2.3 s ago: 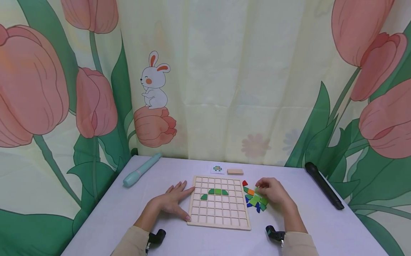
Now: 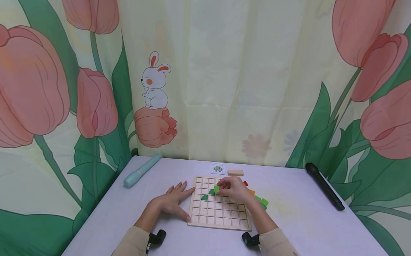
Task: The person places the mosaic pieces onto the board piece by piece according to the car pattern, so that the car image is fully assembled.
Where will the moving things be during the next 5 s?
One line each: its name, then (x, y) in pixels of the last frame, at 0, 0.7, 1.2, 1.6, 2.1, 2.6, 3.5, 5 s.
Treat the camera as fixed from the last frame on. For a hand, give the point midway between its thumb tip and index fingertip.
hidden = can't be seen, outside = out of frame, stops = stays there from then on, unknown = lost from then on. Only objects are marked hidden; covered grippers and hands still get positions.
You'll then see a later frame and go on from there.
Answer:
light green square tile: (217, 188) (213, 196) stops
right hand: (219, 191) (214, 198) (213, 199) (213, 200) (213, 200) (214, 197) (236, 180) (251, 192)

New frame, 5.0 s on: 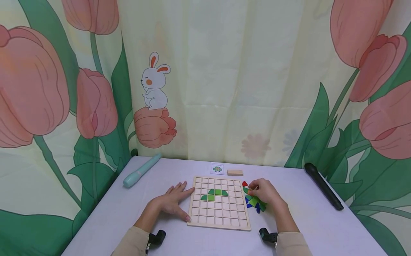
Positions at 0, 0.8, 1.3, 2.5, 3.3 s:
orange square tile: (250, 191) (251, 191) (252, 188) (240, 182) (228, 186)
right hand: (250, 192) (251, 192) (251, 188) (243, 182) (230, 188)

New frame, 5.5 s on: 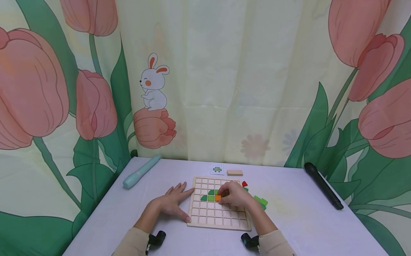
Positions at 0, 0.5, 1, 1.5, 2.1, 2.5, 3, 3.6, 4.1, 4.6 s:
red trapezoid tile: (245, 184) (245, 184) (245, 184) (245, 184) (244, 184) (245, 184) (245, 183) (242, 178) (233, 177) (230, 180)
right hand: (219, 200) (221, 195) (230, 183) (244, 178) (245, 183) (245, 184) (247, 184) (243, 180) (235, 179) (231, 182)

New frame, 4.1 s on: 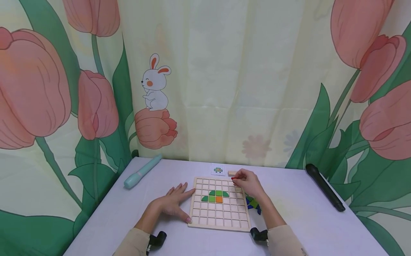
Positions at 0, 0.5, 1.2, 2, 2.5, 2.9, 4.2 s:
red trapezoid tile: (234, 178) (231, 180) (227, 184) (225, 194) (226, 198) stops
right hand: (236, 180) (232, 183) (228, 187) (225, 195) (225, 198) (225, 200) (235, 184)

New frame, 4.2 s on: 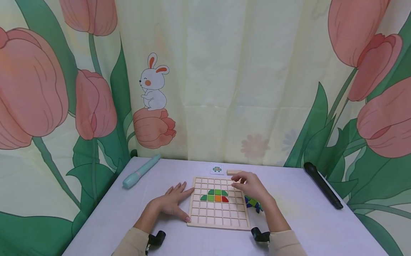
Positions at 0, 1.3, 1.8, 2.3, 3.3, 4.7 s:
dark green trapezoid tile: hidden (246, 189) (246, 189) (246, 189) (245, 187) (234, 189)
right hand: (234, 183) (246, 190) (247, 190) (246, 190) (245, 183) (235, 189)

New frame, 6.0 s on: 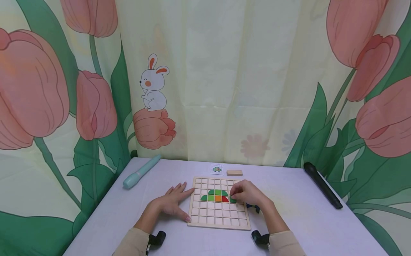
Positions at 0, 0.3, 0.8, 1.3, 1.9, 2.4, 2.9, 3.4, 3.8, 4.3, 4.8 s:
dark green trapezoid tile: (248, 197) (248, 197) (248, 197) (248, 197) (248, 197) (248, 197) (247, 197) (248, 196) (245, 189) (241, 187) (234, 188)
right hand: (233, 198) (233, 199) (232, 201) (234, 195) (242, 190) (249, 198) (250, 198) (250, 197) (247, 190) (240, 188) (233, 188)

